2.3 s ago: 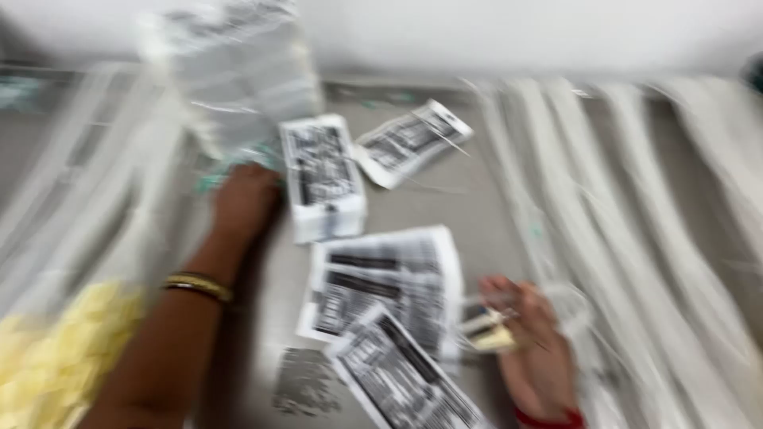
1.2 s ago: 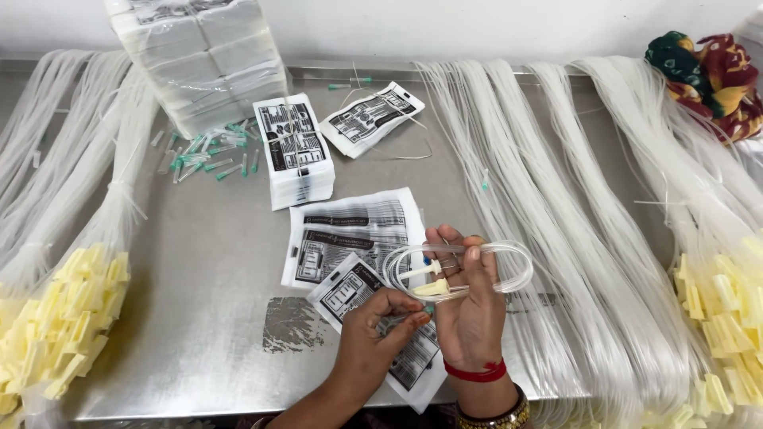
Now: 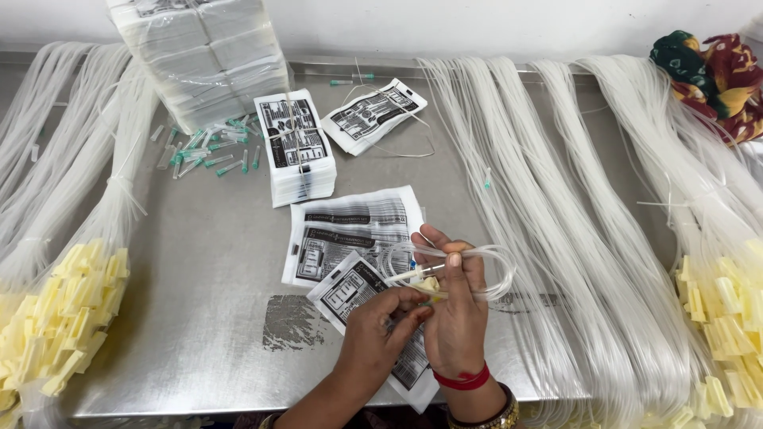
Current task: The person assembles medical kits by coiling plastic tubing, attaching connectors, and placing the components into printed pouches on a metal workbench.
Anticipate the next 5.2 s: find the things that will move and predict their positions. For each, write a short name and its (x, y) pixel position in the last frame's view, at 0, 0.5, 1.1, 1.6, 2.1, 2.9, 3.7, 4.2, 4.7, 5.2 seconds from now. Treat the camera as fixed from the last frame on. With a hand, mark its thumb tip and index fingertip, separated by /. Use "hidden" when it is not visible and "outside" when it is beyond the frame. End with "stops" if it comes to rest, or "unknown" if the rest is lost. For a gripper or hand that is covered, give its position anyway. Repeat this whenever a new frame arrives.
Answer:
clear IV tubing with yellow clamp: (451, 272) (457, 307) (444, 329) (463, 351) (486, 307) (478, 309) (539, 343) (512, 339) (512, 341) (504, 339)
capped needle with green hub: hidden (400, 323) (400, 329) (424, 336) (431, 340) (456, 346) (515, 364) (484, 359) stops
printed plastic pouch: (376, 328) (376, 328) (376, 328) (376, 328) (376, 328) (376, 328) (376, 311) (376, 320) stops
left hand: (423, 314)/(422, 300) (412, 329)/(412, 321) (412, 337)/(414, 335) (416, 353)/(404, 336) (420, 351)/(414, 357) (449, 363)/(430, 298) (439, 371)/(420, 354) (440, 347)/(435, 346) (450, 348)/(447, 344) (440, 352)/(436, 351)
right hand: (457, 256)/(442, 246) (439, 285)/(441, 277) (422, 348)/(431, 326) (441, 353)/(440, 333) (453, 354)/(447, 299) (481, 294)/(477, 275) (551, 323)/(547, 312) (511, 318)/(512, 313) (502, 314)/(505, 310) (495, 310)/(498, 306)

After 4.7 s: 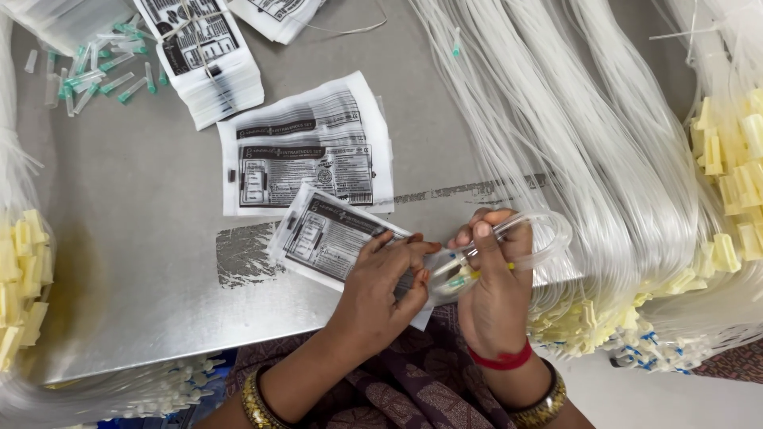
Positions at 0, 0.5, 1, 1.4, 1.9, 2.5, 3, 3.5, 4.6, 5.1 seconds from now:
clear IV tubing with yellow clamp: (495, 256) (485, 254) (476, 270) (482, 276) (449, 292) (310, 369) hidden hidden hidden hidden
capped needle with green hub: (454, 282) (459, 279) (428, 298) (436, 302) hidden hidden hidden hidden hidden hidden
printed plastic pouch: (351, 251) (348, 252) (347, 262) (340, 266) (336, 284) (281, 396) hidden hidden hidden hidden
clear IV tubing with yellow clamp: hidden hidden hidden hidden hidden hidden hidden hidden (337, 402) (302, 392)
left hand: (424, 273)/(419, 270) (414, 278)/(409, 279) (420, 270)/(420, 266) (419, 277)/(425, 245) (412, 280)/(412, 277) (371, 394)/(370, 385) outside/(204, 415) outside/(434, 407) (273, 417)/(290, 422) outside
right hand: (481, 227)/(485, 221) (473, 222)/(477, 217) (480, 246)/(458, 228) (472, 250)/(464, 241) (412, 308)/(456, 218) outside/(378, 383) (493, 361)/(479, 354) (533, 349)/(529, 339) (408, 331)/(416, 322) (388, 291)/(402, 286)

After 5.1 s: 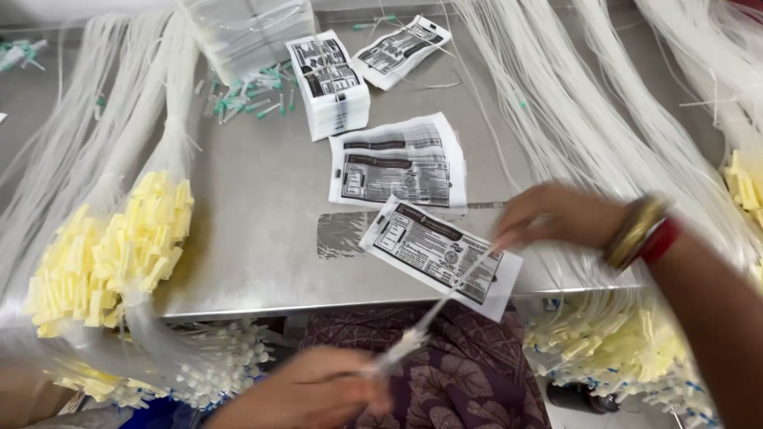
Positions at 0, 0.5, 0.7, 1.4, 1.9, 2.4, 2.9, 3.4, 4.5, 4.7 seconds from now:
clear IV tubing with yellow clamp: (415, 336) (389, 361) (316, 296) (460, 350) (491, 353) (557, 272) (571, 231) (568, 234) (536, 224) (531, 228)
printed plastic pouch: (441, 256) (441, 256) (441, 256) (441, 256) (441, 256) (441, 256) (406, 241) (403, 242) (416, 259) (416, 258)
left hand: (384, 366)/(390, 384) (296, 391)/(298, 403) (279, 277)/(299, 300) (465, 375)/(464, 312) (483, 390)/(514, 397) (510, 300)/(512, 322) (467, 260)/(463, 242) (485, 254)/(464, 247) (484, 252)/(483, 236) (484, 257)/(479, 250)
right hand: (490, 262)/(494, 269) (540, 236)/(524, 241) (483, 325)/(477, 335) (481, 304)/(455, 287) (551, 357)/(463, 300) (564, 247)/(544, 257) (573, 208)/(565, 204) (571, 210)/(560, 208) (525, 201)/(522, 200) (525, 200)/(522, 202)

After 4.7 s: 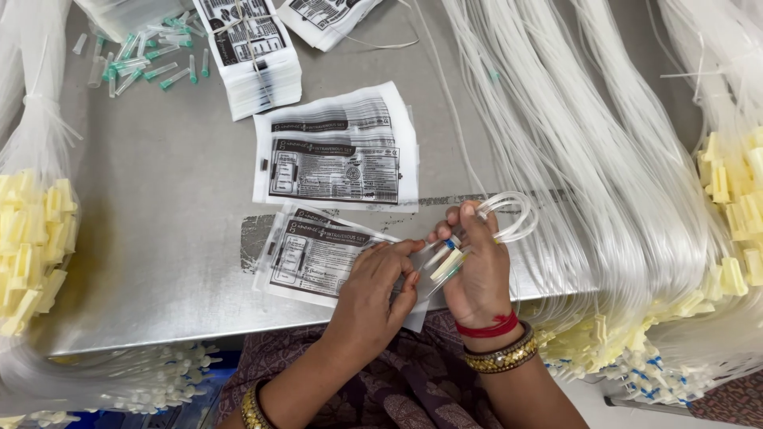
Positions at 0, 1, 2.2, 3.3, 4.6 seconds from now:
clear IV tubing with yellow clamp: (473, 241) (437, 288) (291, 390) hidden hidden
printed plastic pouch: (342, 268) (324, 299) (291, 370) hidden hidden
printed plastic pouch: (331, 224) (331, 224) (331, 224) (335, 232) (327, 241)
left hand: (415, 279)/(409, 272) (387, 281)/(385, 281) (342, 378)/(343, 377) (357, 359)/(343, 295) (82, 363)/(99, 376)
right hand: (468, 206)/(464, 207) (430, 314)/(466, 229) outside/(359, 400) (528, 385)/(523, 366) (520, 288)/(498, 278)

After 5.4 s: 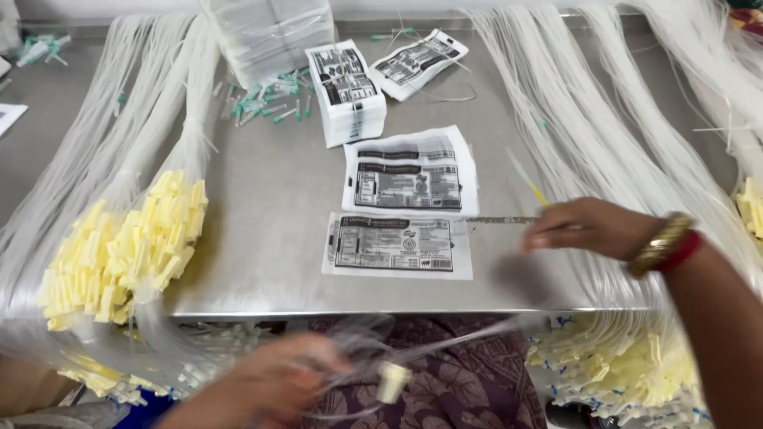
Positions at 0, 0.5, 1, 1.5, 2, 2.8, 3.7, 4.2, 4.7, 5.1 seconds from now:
clear IV tubing with yellow clamp: (376, 367) (319, 323) (265, 307) (409, 344) (430, 314) (545, 237) (541, 216) (528, 229) (519, 241) (492, 254)
printed plastic pouch: (397, 245) (397, 245) (397, 245) (397, 245) (397, 245) (397, 245) (403, 228) (412, 240) (412, 263) (397, 263)
left hand: (329, 363)/(332, 370) (282, 349)/(284, 376) (243, 360)/(242, 380) (402, 323)/(400, 354) (435, 340)/(430, 296) (480, 282)/(485, 284) (469, 232)/(468, 231) (477, 234)/(473, 235) (474, 241)/(468, 245) (461, 246)/(461, 244)
right hand: (537, 247)/(529, 257) (516, 303)/(494, 304) (537, 256)/(514, 261) (429, 322)/(440, 311) (464, 280)/(443, 265) (550, 213)/(535, 216) (549, 194)/(542, 190) (524, 210)/(516, 204) (521, 222)/(504, 215) (483, 248)/(514, 203)

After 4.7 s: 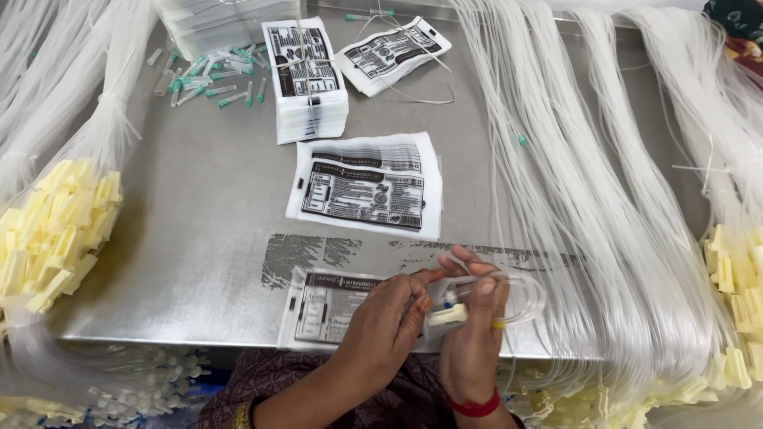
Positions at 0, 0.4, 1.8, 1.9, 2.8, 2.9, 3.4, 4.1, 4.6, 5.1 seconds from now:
clear IV tubing with yellow clamp: (483, 300) (450, 320) hidden hidden hidden hidden hidden hidden hidden hidden
printed plastic pouch: (358, 312) (341, 310) hidden hidden hidden hidden hidden hidden hidden hidden
clear IV tubing with yellow clamp: hidden hidden hidden hidden (386, 328) (344, 332) (350, 282) (384, 229) (353, 272) (394, 309)
left hand: (431, 299)/(425, 299) (415, 305)/(416, 298) unknown
right hand: (488, 280)/(470, 265) (439, 314)/(482, 257) (474, 399)/(476, 398) (481, 411)/(485, 414) (500, 355)/(490, 337) (515, 355)/(506, 346) (552, 243)/(541, 245) (444, 288)/(445, 287) (407, 316)/(411, 314) (419, 275)/(403, 258)

